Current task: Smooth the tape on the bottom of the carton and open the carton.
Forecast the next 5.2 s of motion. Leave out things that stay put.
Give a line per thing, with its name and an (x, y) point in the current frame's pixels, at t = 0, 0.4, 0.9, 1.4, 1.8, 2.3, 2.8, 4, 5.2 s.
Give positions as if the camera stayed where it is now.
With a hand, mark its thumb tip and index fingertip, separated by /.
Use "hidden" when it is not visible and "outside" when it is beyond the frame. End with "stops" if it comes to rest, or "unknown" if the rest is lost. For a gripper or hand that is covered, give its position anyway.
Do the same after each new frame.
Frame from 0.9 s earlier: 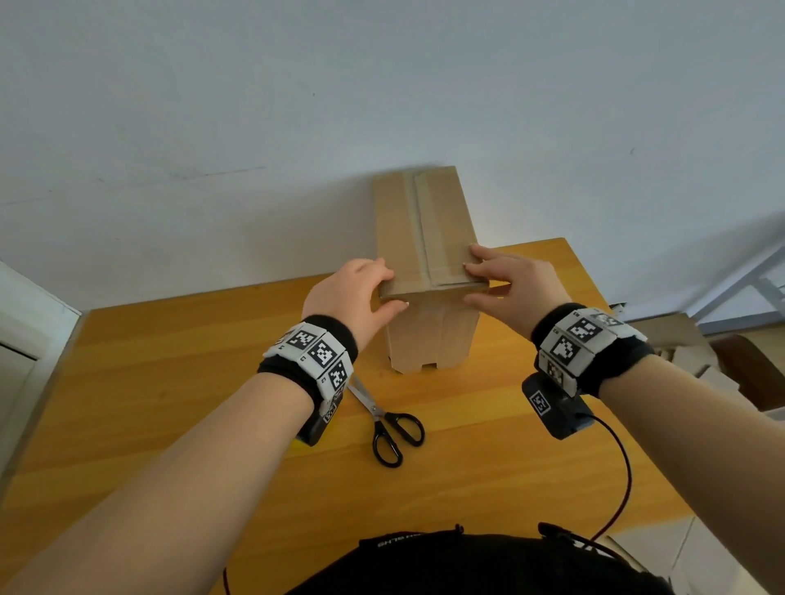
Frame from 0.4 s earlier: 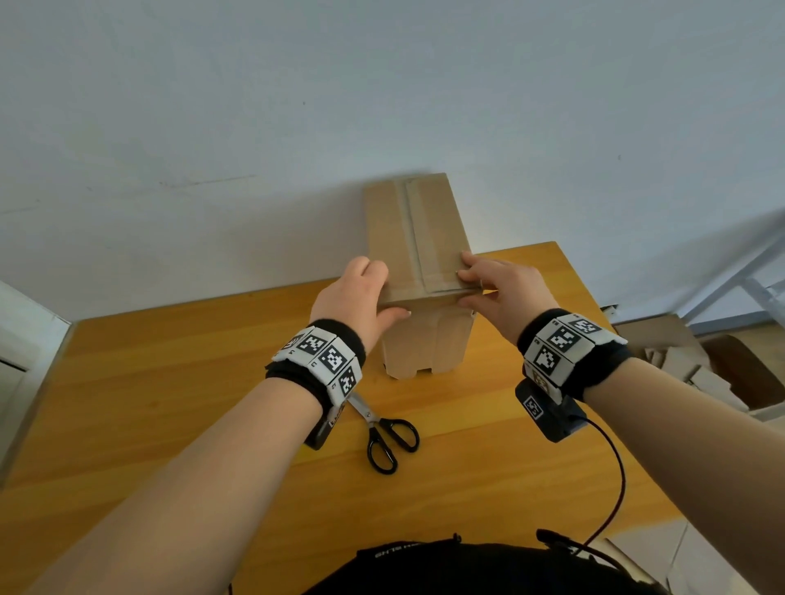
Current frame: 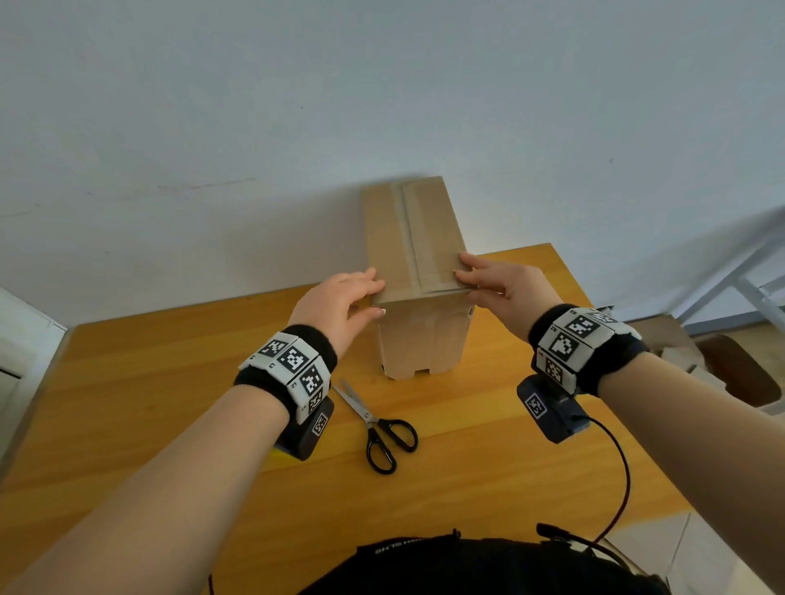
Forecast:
brown cardboard carton: (417, 278) (417, 278) (417, 278) (417, 278) (417, 278) (417, 278) (416, 278) (400, 313) (373, 274)
left hand: (380, 306)/(383, 276) (382, 309)/(396, 262) (380, 317)/(389, 265) (381, 300)/(380, 265) (369, 300)/(381, 272) (372, 299)/(380, 273) (386, 307)/(377, 277) (339, 275)/(293, 244) (283, 282)/(284, 313)
right hand: (471, 291)/(454, 268) (405, 330)/(408, 268) (431, 316)/(436, 277) (467, 277)/(472, 260) (473, 287)/(462, 264) (469, 287)/(461, 268) (471, 298)/(466, 271) (457, 286)/(479, 252) (450, 273)/(469, 272)

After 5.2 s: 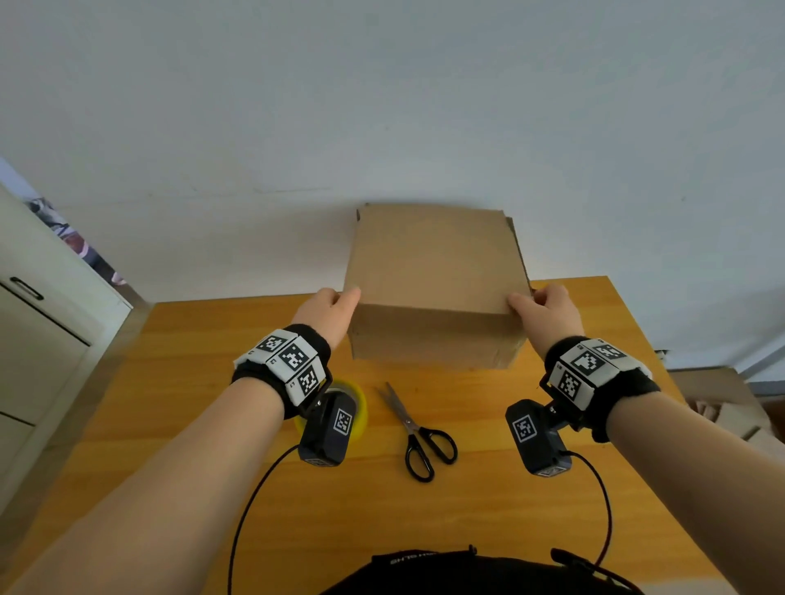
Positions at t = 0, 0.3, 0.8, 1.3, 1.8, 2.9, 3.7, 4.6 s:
brown cardboard carton: (437, 285) (431, 266) (412, 285) (413, 282) (418, 268) (416, 260) stops
black-handled scissors: (413, 431) (413, 431) (413, 431) (413, 431) (413, 431) (413, 431) (395, 417) (331, 355)
yellowish tape roll: (335, 411) (335, 411) (335, 411) (335, 411) (335, 411) (335, 411) (330, 406) (285, 360)
left hand: (355, 283)/(350, 311) (354, 310)/(344, 328) (341, 325)/(328, 306) (355, 320)/(345, 310) (372, 319)/(354, 304) (366, 378)/(336, 348) (348, 428)/(323, 374) (299, 378)/(278, 340)
right hand: (512, 292)/(529, 293) (497, 314)/(511, 299) (479, 343)/(497, 322) (477, 339)/(484, 330) (473, 322)/(477, 317) (417, 371)/(446, 352) (380, 443)/(402, 405) (315, 369)/(337, 347)

